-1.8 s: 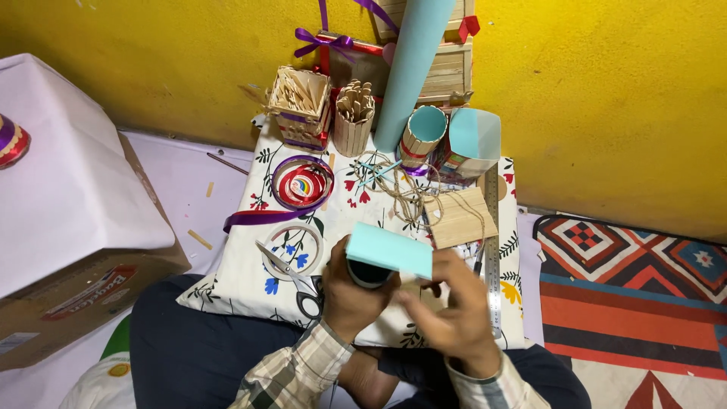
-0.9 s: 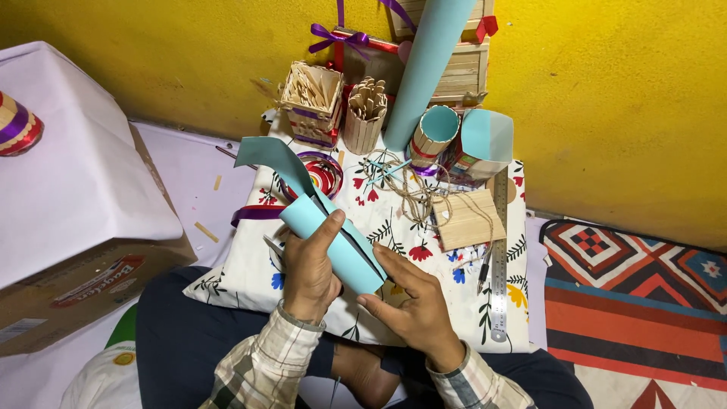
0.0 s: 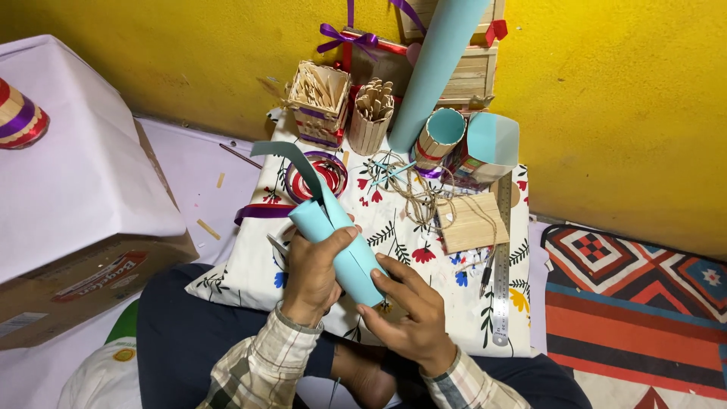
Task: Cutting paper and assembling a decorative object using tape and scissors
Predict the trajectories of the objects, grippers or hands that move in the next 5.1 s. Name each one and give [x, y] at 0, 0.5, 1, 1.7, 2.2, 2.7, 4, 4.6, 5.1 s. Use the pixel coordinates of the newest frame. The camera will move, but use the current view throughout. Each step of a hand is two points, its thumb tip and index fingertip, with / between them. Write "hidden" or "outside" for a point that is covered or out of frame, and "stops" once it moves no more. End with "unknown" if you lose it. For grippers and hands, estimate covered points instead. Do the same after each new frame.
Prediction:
light blue paper sheet: [334, 242] [346, 250] [347, 249] [355, 257] [382, 254] [381, 249] [377, 259] [399, 287] [418, 292]
gray plastic tube: [338, 252] [348, 263] [351, 265] [354, 273] [366, 272] [381, 266] [374, 274] [393, 298] [405, 308]
left hand: [348, 232]/[348, 220] [368, 246]/[361, 228] [370, 245]/[359, 233] [364, 257]/[359, 230] [340, 258]/[353, 227] [375, 280]/[363, 226] [378, 294]/[379, 253] [395, 323]/[404, 274] [405, 345]/[402, 293]
right hand: [360, 311]/[371, 274] [371, 290]/[373, 272] [367, 294]/[367, 273] [372, 303]/[379, 241] [383, 296]/[388, 238] [392, 293]/[400, 234] [384, 302]/[394, 253] [412, 288]/[413, 236] [447, 269]/[460, 219]

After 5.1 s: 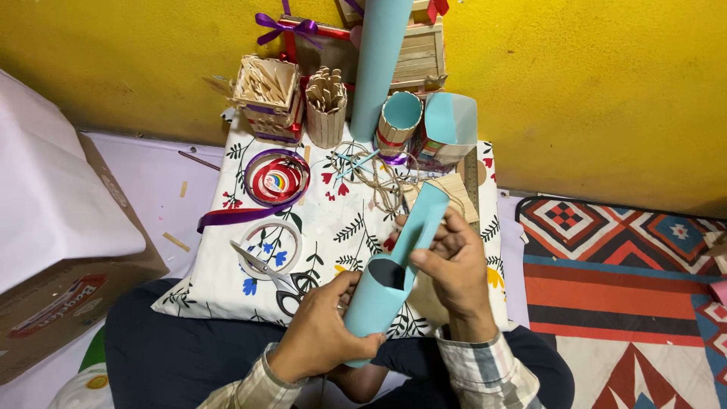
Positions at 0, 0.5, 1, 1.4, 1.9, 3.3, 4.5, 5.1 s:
light blue paper sheet: [387, 284] [391, 270] [385, 267] [383, 262] [381, 250] [383, 249] [382, 240] [373, 246]
gray plastic tube: [376, 301] [370, 289] [367, 284] [365, 283] [360, 274] [353, 266] [355, 264] [349, 269]
black pen: [460, 249] [460, 249] [460, 249] [460, 249] [460, 249] [485, 243] [412, 279] [419, 330]
left hand: [379, 338]/[373, 286] [371, 329]/[365, 269] [371, 326]/[366, 280] [370, 322]/[365, 277] [371, 312]/[357, 266] [355, 294]/[335, 243] [363, 289]/[336, 244] [381, 290]/[332, 247]
right hand: [412, 258]/[422, 205] [401, 306]/[390, 242] [390, 319]/[379, 259] [379, 301]/[376, 268] [381, 295]/[378, 264] [495, 263]/[497, 218] [383, 278]/[384, 273] [385, 329]/[388, 322]

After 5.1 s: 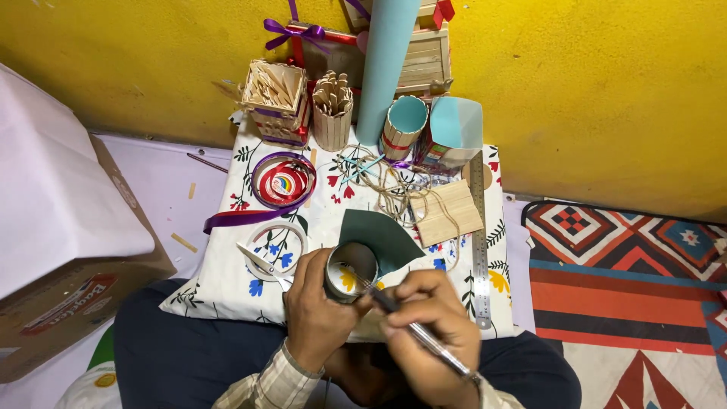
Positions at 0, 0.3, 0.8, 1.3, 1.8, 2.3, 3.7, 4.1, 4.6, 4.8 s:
light blue paper sheet: [375, 248] [374, 250] [376, 244] [376, 245] [376, 246] [378, 246] [360, 260] [356, 257] [375, 242] [377, 242]
gray plastic tube: [351, 270] [351, 272] [352, 269] [351, 269] [352, 269] [352, 270] [366, 270] [362, 266] [355, 267] [354, 268]
black pen: [420, 333] [401, 313] [393, 292] [389, 291] [384, 303] [396, 295] [409, 315] [409, 318] [397, 321] [390, 314]
left hand: [383, 291]/[334, 248] [375, 292]/[338, 250] [365, 292]/[336, 248] [368, 290]/[336, 249] [372, 292]/[338, 248] [367, 293]/[337, 248] [346, 274]/[340, 237] [335, 272]/[335, 233] [375, 291]/[348, 244] [375, 291]/[349, 245]
right hand: [386, 331]/[389, 324] [381, 310]/[392, 305] [385, 297]/[397, 296] [380, 293]/[391, 296] [374, 305]/[385, 302] [384, 291]/[396, 294] [402, 312]/[407, 311] [403, 317]/[407, 314] [385, 314]/[399, 315] [381, 311]/[394, 313]

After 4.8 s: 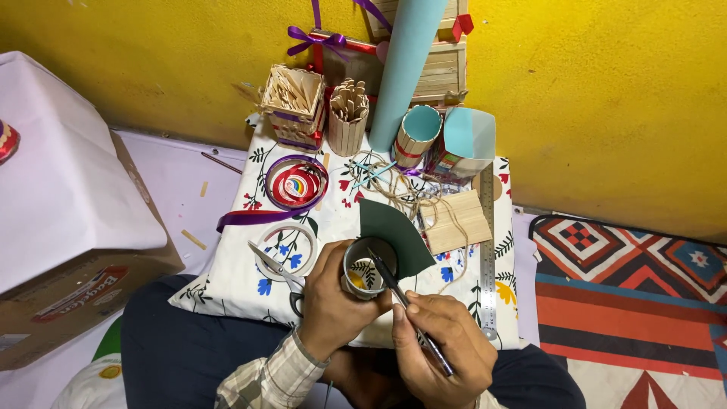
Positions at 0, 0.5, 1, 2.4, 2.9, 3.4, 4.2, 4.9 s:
light blue paper sheet: [391, 244] [394, 250] [400, 256] [356, 228] [334, 245] [331, 240] [368, 235] [314, 225]
gray plastic tube: [368, 268] [371, 270] [372, 274] [333, 239] [336, 257] [333, 252] [341, 267] [297, 272]
black pen: [410, 311] [407, 308] [410, 313] [483, 323] [392, 232] [386, 241] [389, 242] [392, 243]
left hand: [387, 292]/[364, 246] [392, 298]/[365, 246] [386, 302]/[369, 245] [354, 257]/[316, 208] [343, 263]/[340, 241] [330, 249]/[341, 242] [328, 273]/[336, 234] [308, 270]/[280, 240]
right hand: [395, 311]/[408, 313] [392, 311]/[405, 310] [397, 319]/[410, 314] [493, 316]/[494, 320] [391, 279]/[385, 241] [388, 284]/[383, 257] [391, 279]/[393, 230] [313, 322]/[333, 269]

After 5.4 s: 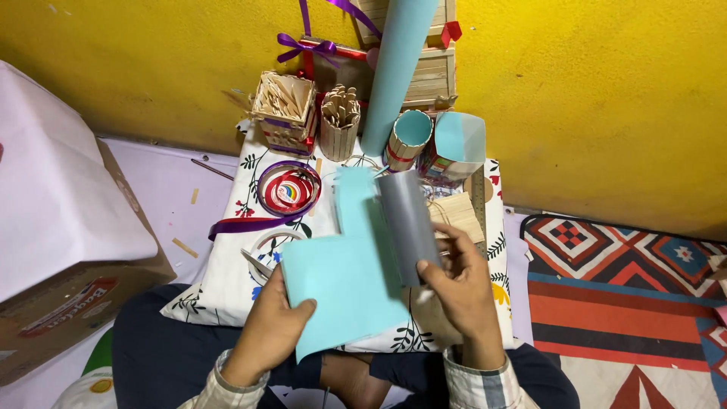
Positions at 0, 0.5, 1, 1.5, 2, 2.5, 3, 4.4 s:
light blue paper sheet: [343, 284] [352, 307] [360, 307] [376, 269] [336, 282] [324, 266] stops
gray plastic tube: [409, 227] [411, 207] [353, 176] [367, 181] stops
black-handled scissors: [260, 267] [260, 267] [260, 267] [240, 273] [281, 169] [342, 297] [321, 320] [334, 336]
small piece of white tape: hidden hidden hidden hidden [338, 137] [348, 270] [313, 288] [338, 304]
left hand: [307, 307]/[308, 262] [303, 321]/[306, 296] [307, 340]/[315, 311] [320, 336]/[316, 331] [293, 296]/[273, 266] [321, 305]/[315, 290] [320, 302]/[323, 296] [344, 319]/[348, 310]
right hand: [422, 270]/[430, 227] [418, 249]/[443, 210] [372, 196]/[368, 170] [276, 289]/[282, 285] [313, 164]/[312, 161] [347, 304]/[354, 297] [338, 310]/[338, 311] [342, 305]/[340, 305]

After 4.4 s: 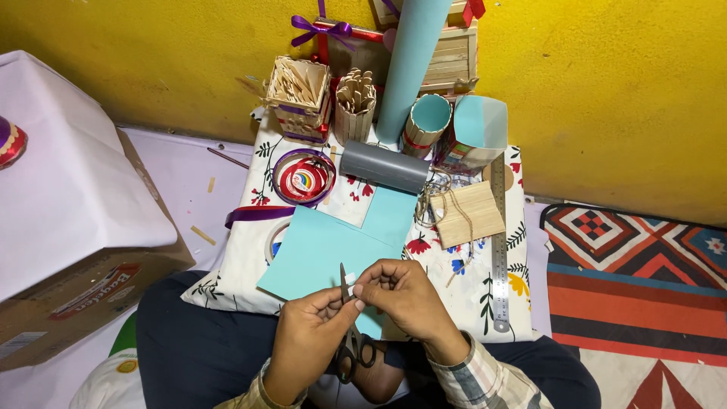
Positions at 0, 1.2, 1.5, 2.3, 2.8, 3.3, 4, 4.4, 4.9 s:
black-handled scissors: [350, 322] [351, 323] [348, 322] [332, 319] [328, 319] stops
left hand: [359, 306]/[363, 297] [359, 309]/[362, 296] [356, 308]/[357, 293] [354, 306]/[348, 291] [351, 308]/[345, 291] [348, 306]/[335, 295] [349, 308]/[341, 297] [352, 307]/[343, 304] [352, 306]/[337, 302]
right hand: [357, 292]/[355, 292] [354, 292]/[353, 288] [356, 290]/[355, 289] [362, 301]/[353, 274] [357, 305]/[353, 298] [358, 304]/[359, 307] [362, 308]/[360, 309] [358, 304]/[355, 281] [362, 306]/[354, 285]

